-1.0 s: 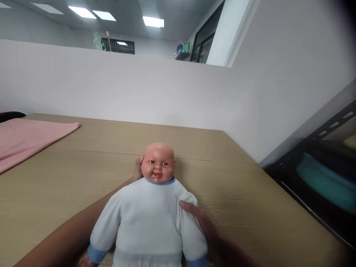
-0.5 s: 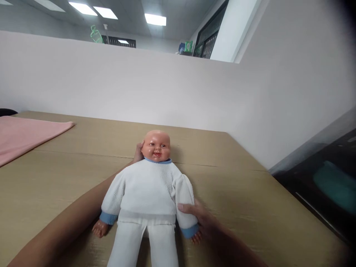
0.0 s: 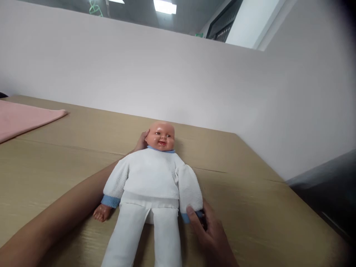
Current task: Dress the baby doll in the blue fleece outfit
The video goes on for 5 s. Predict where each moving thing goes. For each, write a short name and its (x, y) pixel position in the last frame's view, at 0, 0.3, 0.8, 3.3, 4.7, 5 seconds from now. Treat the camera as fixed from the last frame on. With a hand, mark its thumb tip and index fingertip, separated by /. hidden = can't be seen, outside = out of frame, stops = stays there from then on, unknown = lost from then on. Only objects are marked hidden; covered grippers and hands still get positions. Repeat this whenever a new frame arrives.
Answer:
left hand: (148, 128)/(160, 129) (151, 130)/(163, 137) (153, 130)/(165, 138) (157, 135)/(163, 143) outside unknown
right hand: (188, 202)/(185, 199) (186, 202)/(184, 200) (187, 203)/(184, 199) (185, 201)/(189, 205) outside outside

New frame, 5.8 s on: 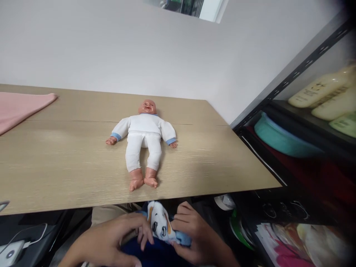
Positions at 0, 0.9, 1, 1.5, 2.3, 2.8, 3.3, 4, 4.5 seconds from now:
blue fleece overalls: (166, 228) (133, 217) (134, 207) (139, 192) (146, 177) (146, 172) (147, 169) (144, 178) (139, 178)
left hand: outside/(149, 240) (134, 195)/(142, 197) (127, 187)/(139, 188) (134, 161)/(136, 161) (127, 186)/(139, 179) (126, 176)/(137, 177) (126, 159)/(127, 173) (130, 171)/(131, 165) (131, 174)/(131, 169)
right hand: (174, 241)/(175, 238) (146, 211)/(140, 184) (142, 199)/(146, 188) (141, 191)/(147, 180) (142, 163)/(140, 157) (152, 173)/(141, 167) (146, 170)/(139, 168) unknown

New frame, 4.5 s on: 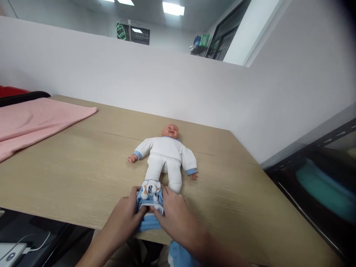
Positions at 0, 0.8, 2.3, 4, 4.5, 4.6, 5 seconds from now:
blue fleece overalls: (152, 209) (159, 213) (172, 196) (180, 198) (177, 188) stops
left hand: (145, 202)/(145, 194) (144, 211)/(147, 191) (175, 184)/(174, 174) (172, 188)/(171, 191) (170, 180)/(172, 186) (174, 182)/(174, 187) (169, 188)/(178, 187)
right hand: (156, 206)/(154, 193) (161, 212)/(155, 196) (182, 187)/(178, 179) (203, 216)/(180, 207) (190, 187)/(176, 186) (200, 203)/(181, 200) (184, 201)/(180, 191)

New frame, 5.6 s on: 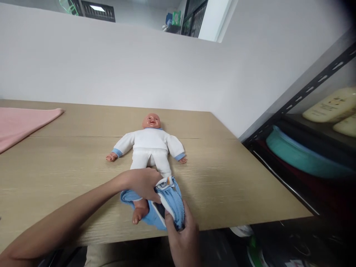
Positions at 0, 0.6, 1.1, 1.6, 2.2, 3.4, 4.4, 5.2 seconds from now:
blue fleece overalls: (164, 202) (166, 203) (165, 188) (162, 182) (157, 185) (154, 166) (153, 161) (154, 167)
left hand: (164, 205)/(157, 197) (162, 200)/(166, 181) (164, 192)/(169, 178) (167, 190)/(166, 175) (137, 184)/(136, 181) (138, 156)/(139, 157) (139, 138)/(140, 143) (138, 151)/(139, 151)
right hand: (169, 208)/(173, 196) (179, 202)/(180, 191) (177, 193)/(180, 181) (178, 189)/(176, 175) (173, 173)/(176, 172) (169, 150)/(168, 153) (160, 140)/(163, 141) (169, 150)/(172, 152)

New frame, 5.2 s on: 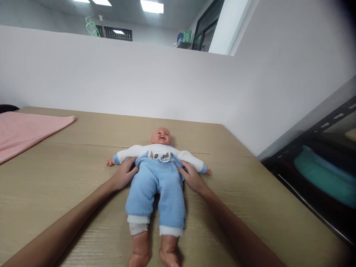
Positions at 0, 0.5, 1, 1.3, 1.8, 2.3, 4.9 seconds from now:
left hand: (141, 165)/(142, 165) (139, 158)/(143, 156) (138, 159)/(145, 155) (137, 156)/(137, 160) (137, 154)/(138, 157) (135, 157)/(136, 160) (149, 147)/(146, 151)
right hand: (176, 166)/(178, 169) (181, 158)/(174, 157) (184, 159)/(180, 160) (182, 156)/(180, 157) (176, 156)/(176, 151) (132, 157)/(124, 157) (155, 145)/(157, 144)

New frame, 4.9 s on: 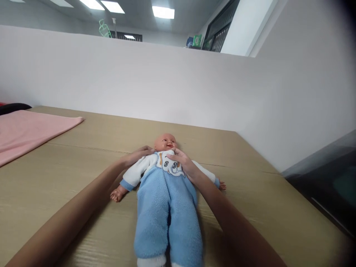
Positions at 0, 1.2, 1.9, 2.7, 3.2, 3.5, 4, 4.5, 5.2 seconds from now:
blue fleece overalls: (169, 202) (169, 205) (167, 206) (167, 203) (168, 205) (169, 206) (169, 206) (168, 205) (171, 209)
left hand: (157, 156)/(154, 160) (192, 170)/(190, 167) (193, 163)/(192, 163) (184, 158)/(181, 159) (177, 159)/(177, 158) (174, 159)/(176, 158) (174, 159)/(177, 158) (180, 159)/(179, 157) (166, 168)/(164, 165)
right hand: (165, 155)/(167, 153) (207, 172)/(215, 162) (192, 180)/(185, 173) (189, 159)/(187, 164) unknown

